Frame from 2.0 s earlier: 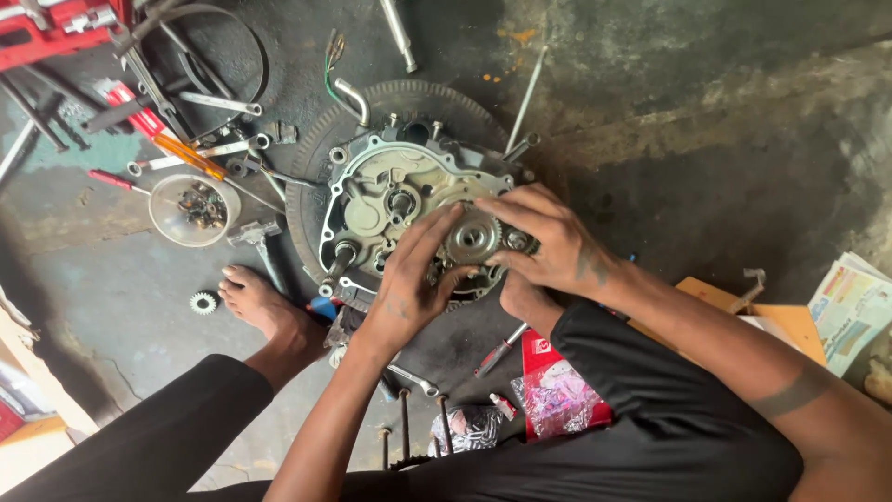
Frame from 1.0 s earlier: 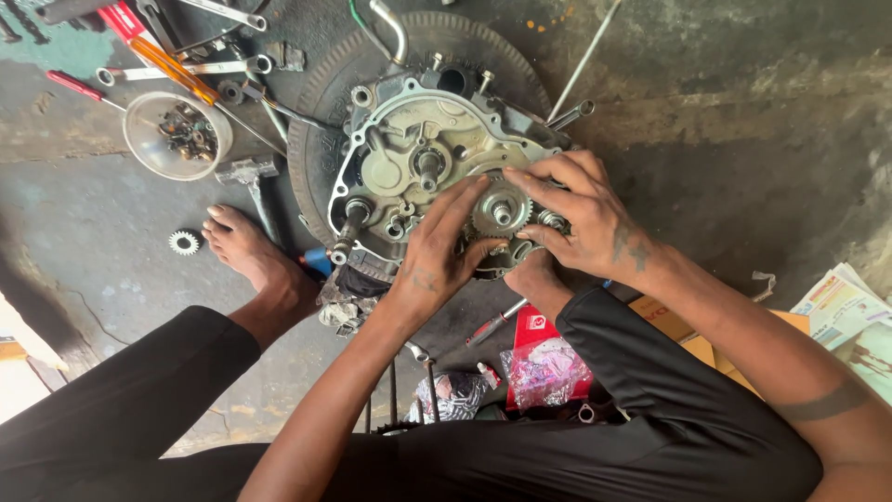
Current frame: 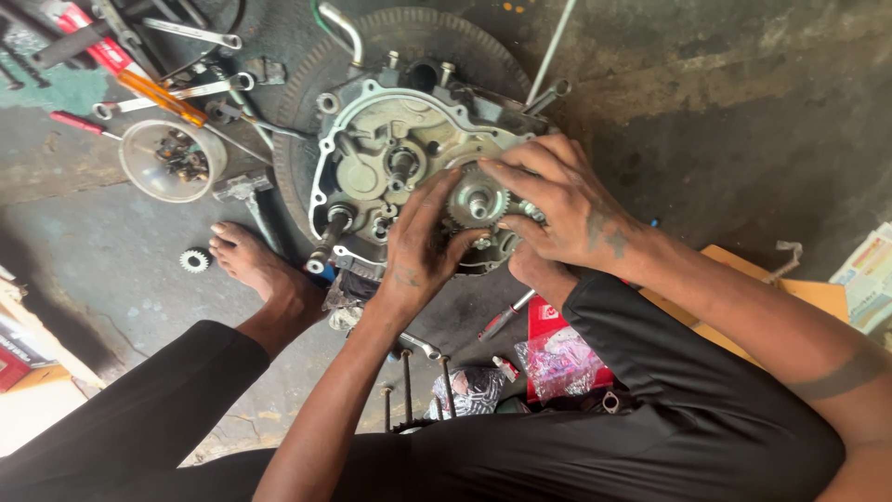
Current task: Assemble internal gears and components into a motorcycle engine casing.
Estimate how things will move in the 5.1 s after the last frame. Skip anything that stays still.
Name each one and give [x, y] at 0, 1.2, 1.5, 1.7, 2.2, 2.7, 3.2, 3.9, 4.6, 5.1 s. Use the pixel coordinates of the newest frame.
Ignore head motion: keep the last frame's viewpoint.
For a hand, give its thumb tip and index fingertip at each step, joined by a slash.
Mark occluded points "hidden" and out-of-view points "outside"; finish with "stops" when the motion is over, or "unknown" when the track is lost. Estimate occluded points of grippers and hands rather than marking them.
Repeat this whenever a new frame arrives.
right hand: [507, 227]/[483, 164] [521, 244]/[514, 179] [529, 234]/[543, 207] [529, 240]/[554, 207] [535, 236]/[534, 208] [533, 232]/[551, 218] [543, 226]/[536, 211] stops

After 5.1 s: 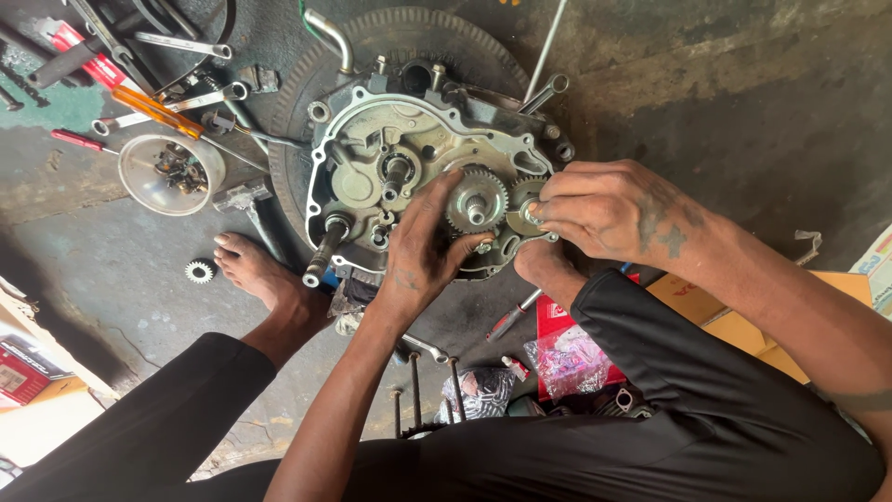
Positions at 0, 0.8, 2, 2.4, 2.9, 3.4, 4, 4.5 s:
large silver gear: [477, 202] [475, 203] [478, 203] [478, 207] [480, 203] [478, 230] hidden hidden
left hand: [489, 242]/[455, 170] [485, 245]/[453, 172] [492, 246]/[455, 173] [496, 244]/[454, 167] [501, 244]/[458, 169] [502, 267]/[458, 193] [479, 237]/[461, 212] [482, 230]/[473, 204]
right hand: [545, 228]/[542, 214] [548, 228]/[541, 215] [548, 227]/[541, 213] [551, 224]/[543, 203] [557, 90]/[544, 68] [556, 97]/[545, 74] [553, 91]/[540, 66] [552, 79]/[536, 60]

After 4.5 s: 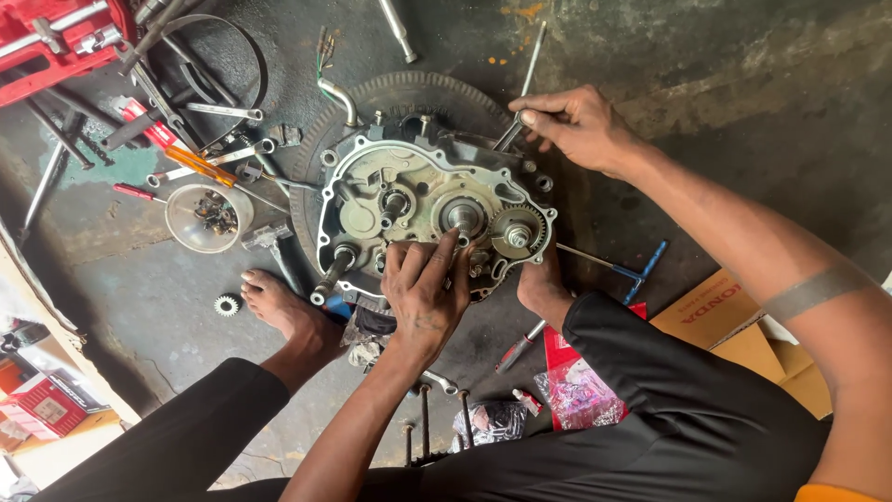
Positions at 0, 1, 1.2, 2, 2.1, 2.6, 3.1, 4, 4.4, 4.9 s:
large silver gear: hidden hidden hidden [447, 248] [445, 244] [458, 238] [459, 234] stops
steel connecting rod: [511, 132] [492, 129] [495, 128] [500, 131] stops
left hand: [466, 251]/[454, 228] [460, 252]/[458, 216] [463, 250]/[455, 215] [484, 258]/[441, 206] [487, 258]/[448, 204] [480, 266]/[455, 203] [483, 262]/[455, 195] stops
right hand: [527, 121]/[512, 106] [492, 105]/[480, 99] [495, 109]/[483, 104] [504, 109]/[490, 107] stops

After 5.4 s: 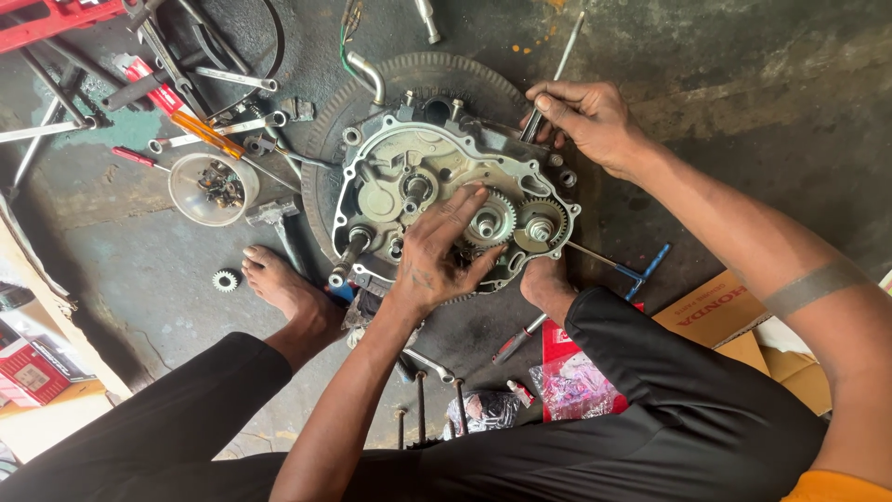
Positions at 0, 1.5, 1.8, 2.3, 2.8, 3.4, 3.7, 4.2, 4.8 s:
steel connecting rod: [532, 123] [528, 121] [531, 120] [530, 126] [525, 132] [501, 118] stops
left hand: [500, 252]/[482, 188] [504, 255]/[476, 191] [505, 254]/[477, 192] [505, 257]/[479, 196] [500, 256]/[470, 192] [469, 234]/[465, 208] [467, 227]/[463, 204] [466, 219]/[462, 197] [465, 216]/[461, 197]
right hand: [541, 102]/[527, 98] [540, 103]/[527, 96] [540, 102]/[526, 97] [540, 103]/[525, 97] [514, 172]/[518, 160] [507, 208]/[506, 200] [506, 211]/[509, 204] stops

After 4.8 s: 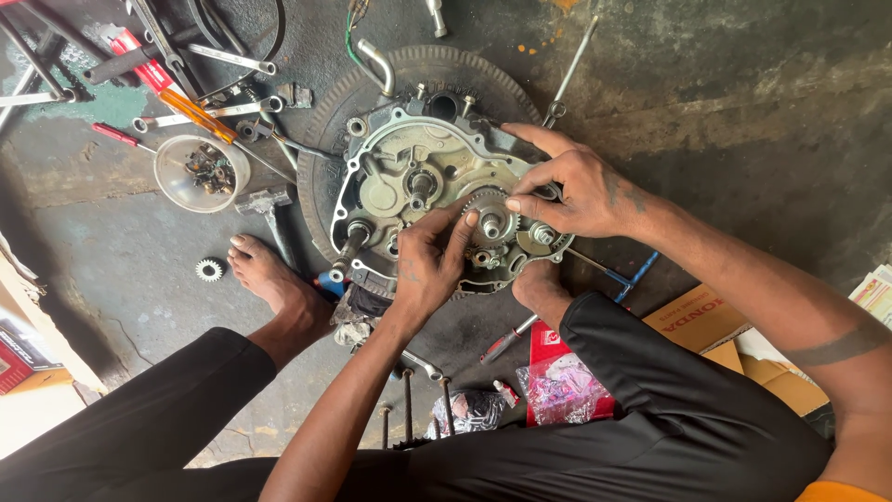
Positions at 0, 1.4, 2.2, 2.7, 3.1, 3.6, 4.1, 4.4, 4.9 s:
left hand: [475, 216]/[469, 196] [477, 229]/[467, 194] [494, 247]/[468, 189] [510, 257]/[469, 199] [510, 255]/[464, 212] [511, 254]/[462, 204] [509, 257]/[476, 192] [501, 251]/[476, 191] [478, 217]/[478, 195]
right hand: [516, 211]/[520, 204] [509, 205]/[517, 191] [512, 217]/[515, 206] [507, 207]/[504, 188] [502, 204]/[503, 187] [500, 202]/[505, 187] [503, 207]/[501, 194] [510, 222]/[498, 189] [507, 262]/[501, 191]

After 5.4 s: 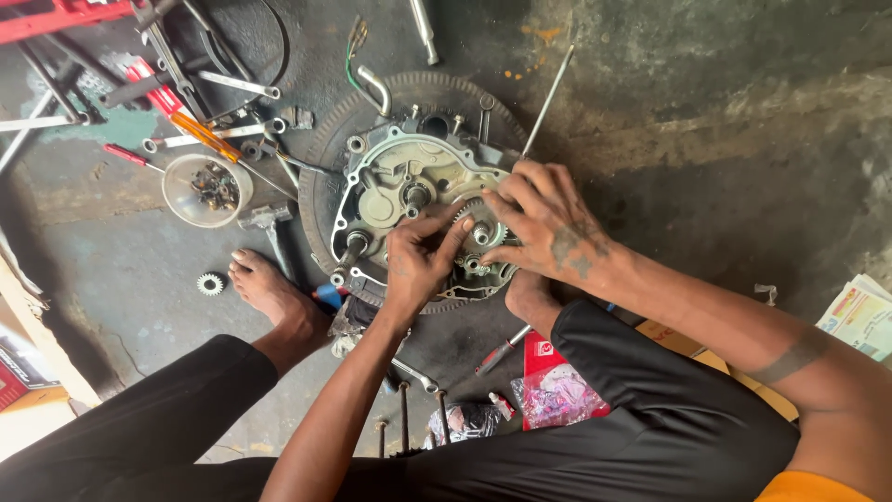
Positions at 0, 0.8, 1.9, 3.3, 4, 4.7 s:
right hand: [491, 264]/[490, 192] [489, 264]/[494, 191] [492, 263]/[483, 195] [485, 261]/[469, 193] [487, 261]/[475, 191] [480, 261]/[478, 194]

